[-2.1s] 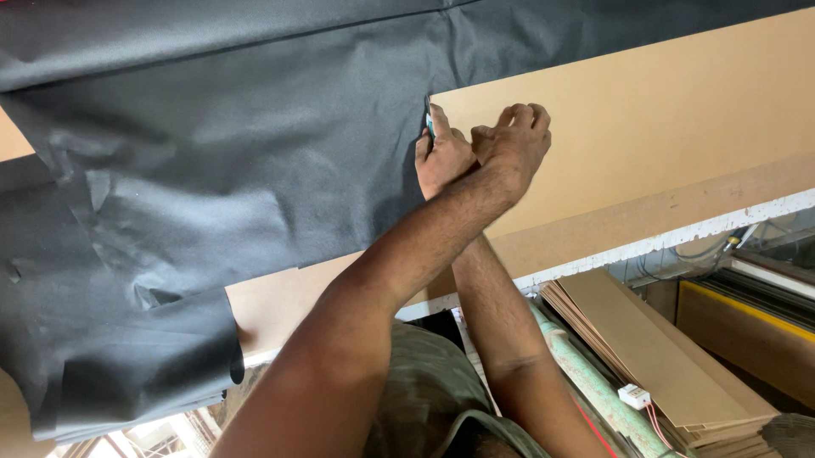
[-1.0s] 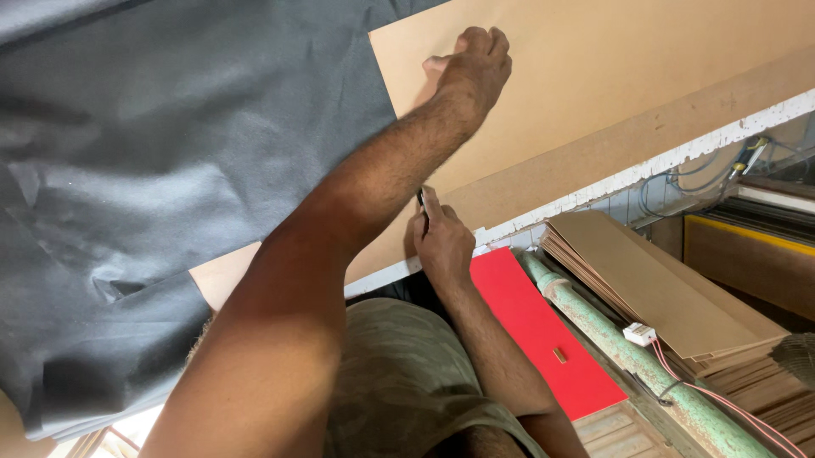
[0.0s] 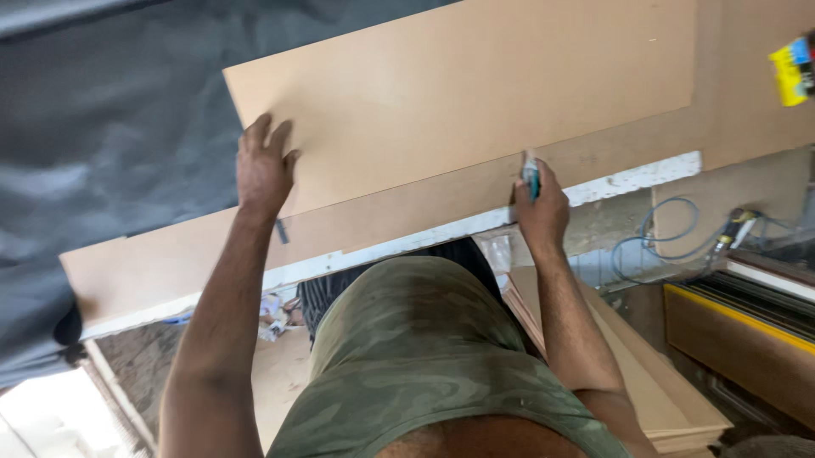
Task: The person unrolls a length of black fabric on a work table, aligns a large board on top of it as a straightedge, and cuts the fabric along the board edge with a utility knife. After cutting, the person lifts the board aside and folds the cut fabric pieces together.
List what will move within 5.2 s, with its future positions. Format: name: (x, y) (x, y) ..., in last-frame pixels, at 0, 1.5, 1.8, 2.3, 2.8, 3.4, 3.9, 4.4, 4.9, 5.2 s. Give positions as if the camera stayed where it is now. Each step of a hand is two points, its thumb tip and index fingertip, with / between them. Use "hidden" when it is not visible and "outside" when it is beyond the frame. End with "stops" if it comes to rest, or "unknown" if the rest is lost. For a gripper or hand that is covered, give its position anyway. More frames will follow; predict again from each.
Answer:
teal and red utility knife: (531, 176) hidden (763, 76) stops
large rectangular tan board: (471, 95) (466, 106) (427, 106) (415, 108) (366, 117) (366, 117) (366, 117) (440, 95) (455, 167) (465, 169)
roll of black fabric: (140, 76) (140, 76) (140, 76) (140, 76) (140, 76) (140, 76) (140, 76) (140, 76) (140, 76) (230, 40)
cut black fabric piece: hidden (765, 33) (609, 102) (584, 103) (524, 110) outside (5, 302) hidden hidden hidden
left hand: (299, 157)/(288, 125) (258, 196)/(250, 167) (263, 197)/(254, 175) (269, 194)/(253, 172) (401, 172)/(395, 113) outside (47, 313)/(11, 317) (295, 175)/(256, 160) (274, 230)/(252, 252) (161, 191)/(174, 219)
right hand: (519, 181)/(536, 161) (795, 57)/(809, 64) (519, 175)/(534, 168) (697, 84)/(718, 87) (463, 146)/(475, 138) (321, 196)/(334, 167) (472, 149)/(497, 134) (632, 88)/(681, 81) (666, 89)/(702, 81) outside

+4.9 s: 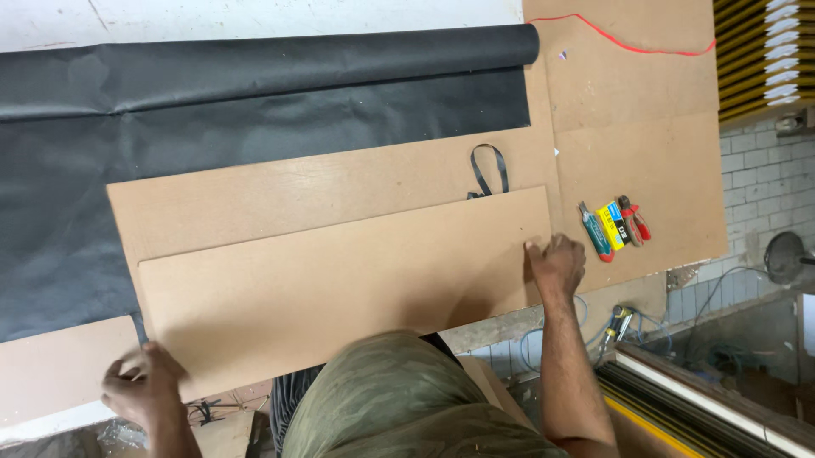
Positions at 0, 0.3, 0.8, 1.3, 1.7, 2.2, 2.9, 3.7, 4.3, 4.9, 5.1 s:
large rectangular tan board: (350, 290) (364, 287) (364, 287) (364, 287) (364, 287) (354, 310) (396, 371) (310, 208) (311, 201) (311, 201) (304, 196)
roll of black fabric: (166, 127) (137, 136) (123, 122) (88, 95) (124, 171) (257, 108) stops
thin black fabric strip: (140, 331) (140, 331) (140, 331) (140, 331) (140, 331) (140, 331) (140, 331) (140, 331) (236, 327) hidden hidden
thin black fabric strip: (488, 172) (488, 172) (488, 172) (488, 172) (488, 172) (488, 172) (488, 172) (488, 172) (517, 272) (502, 317) (507, 319)
left hand: (148, 345)/(117, 369) (7, 305)/(19, 334) outside outside outside (156, 366)/(132, 367) (130, 445)/(153, 416) (150, 301)/(106, 311) (244, 340)/(236, 352) (232, 379)/(220, 393) (130, 331)/(104, 327)
right hand: (525, 240)/(551, 237) (495, 120)/(509, 146) (476, 110)/(496, 116) (520, 97)/(530, 82) (493, 219)/(514, 209) (538, 263)/(558, 261) (591, 370)/(572, 353) (524, 242)/(539, 239) (520, 289)/(526, 295) (538, 420)/(549, 419) (522, 313)/(541, 307)

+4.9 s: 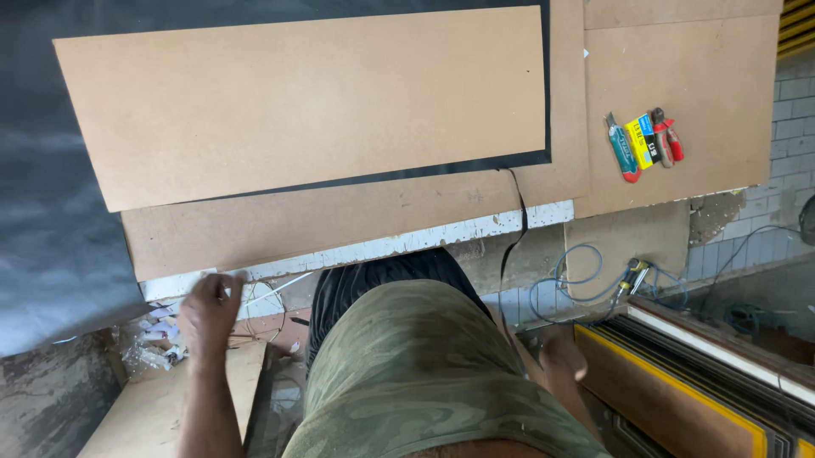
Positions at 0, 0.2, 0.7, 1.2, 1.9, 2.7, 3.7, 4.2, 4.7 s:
large rectangular tan board: (312, 102) (310, 101) (314, 113) (323, 112) (329, 117) (370, 108) (318, 110) (327, 112) (328, 113)
thin black fabric strip: (514, 242) (520, 231) (546, 276) hidden hidden hidden hidden hidden hidden
left hand: (238, 276)/(227, 289) (133, 214)/(106, 204) (150, 206)/(103, 187) (155, 215)/(102, 194) (155, 211)/(108, 184) (148, 207)/(101, 181) (159, 204)/(129, 211) (164, 193)/(170, 207) (148, 208)/(106, 205)
right hand: (545, 341)/(556, 342) (536, 224)/(557, 218) (603, 303)/(609, 298) (541, 154)/(552, 139) (549, 168)/(555, 158) (544, 170)/(547, 163) (551, 158)/(557, 151) (552, 158)/(559, 149) (553, 166)/(562, 152)

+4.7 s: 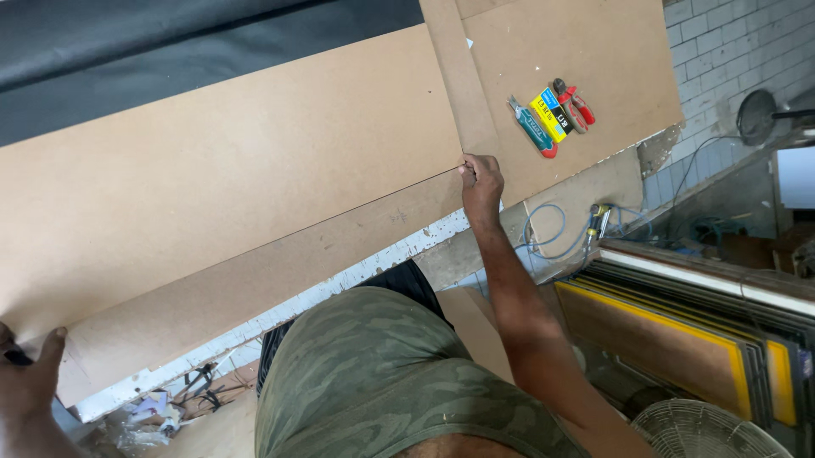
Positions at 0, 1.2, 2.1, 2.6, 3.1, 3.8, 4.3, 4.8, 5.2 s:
teal and red utility knife: (532, 127) (532, 127) (524, 114) (459, 99) outside outside outside (186, 91) (202, 86)
large rectangular tan board: (229, 172) (225, 165) (216, 189) stops
left hand: (66, 324)/(19, 335) (64, 329)/(16, 331) (85, 327)/(19, 326) (86, 214)/outside (68, 226)/outside (23, 247)/outside (27, 245)/outside (123, 195)/(66, 173) (284, 149)/(237, 123)
right hand: (461, 168)/(464, 154) (462, 168)/(465, 157) (530, 135)/(539, 112) (451, 82)/(452, 87) outside outside outside (180, 97)/(153, 98) (200, 92)/(171, 92)

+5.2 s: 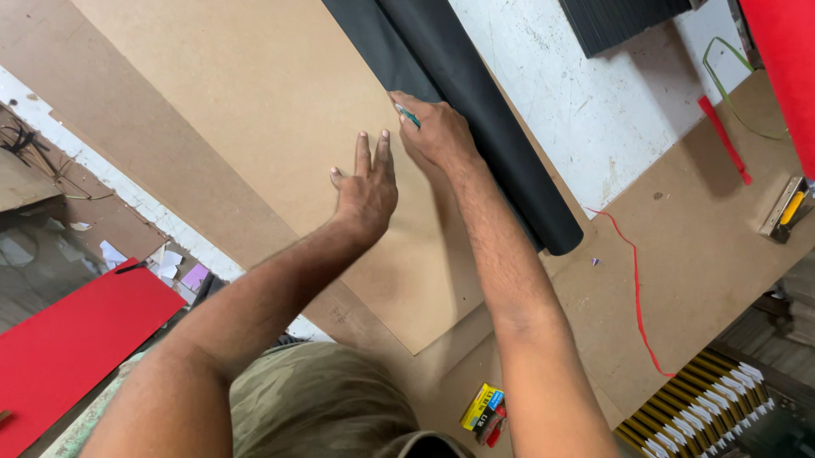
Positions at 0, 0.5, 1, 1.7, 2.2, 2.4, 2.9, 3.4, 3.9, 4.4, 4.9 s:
teal and red utility knife: (407, 116) (519, 273) (536, 302) (324, 372) (175, 343) (120, 352) outside outside outside outside outside
left hand: (375, 196)/(384, 150) (385, 228)/(389, 151) (386, 230)/(388, 150) (366, 213)/(377, 163) (122, 50)/(135, 36) (127, 13)/(145, 3) outside/(267, 22) (230, 19)/(267, 34) outside outside/(278, 39) (220, 14)/(282, 45)
right hand: (401, 116)/(393, 91) (512, 271)/(506, 249) (536, 306)/(536, 286) (318, 364)/(330, 361) (176, 336)/(200, 328) (126, 343)/(148, 339) outside/(47, 71) outside outside outside outside

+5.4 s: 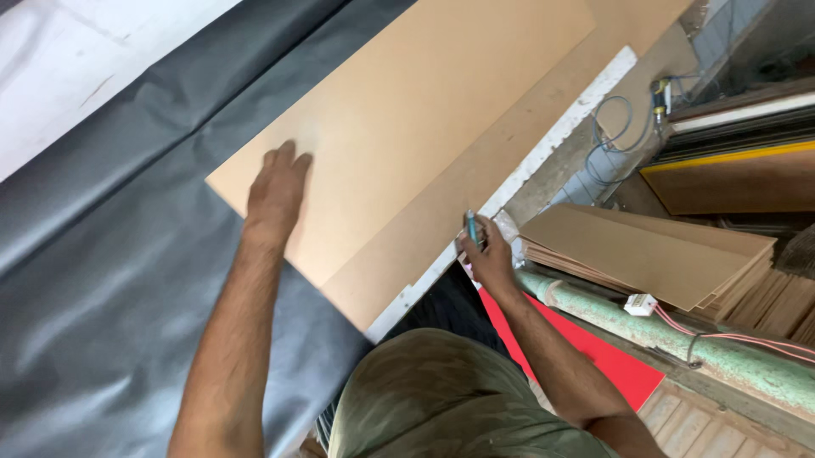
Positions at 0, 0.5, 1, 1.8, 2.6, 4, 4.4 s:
teal and red utility knife: (471, 229) (605, 1) outside stops
large rectangular tan board: (407, 114) (393, 112) (417, 84) (396, 104) stops
cut black fabric piece: hidden hidden hidden (538, 32) outside outside outside
left hand: (306, 163)/(293, 143) (312, 271)/(282, 271) (316, 265)/(289, 263) (461, 100)/(437, 102) (498, 119)/(462, 89) outside (278, 403)/outside
right hand: (462, 236)/(472, 217) (598, 21)/outside outside (503, 127)/(501, 105) outside (360, 290)/(360, 262) (430, 193)/(430, 160)

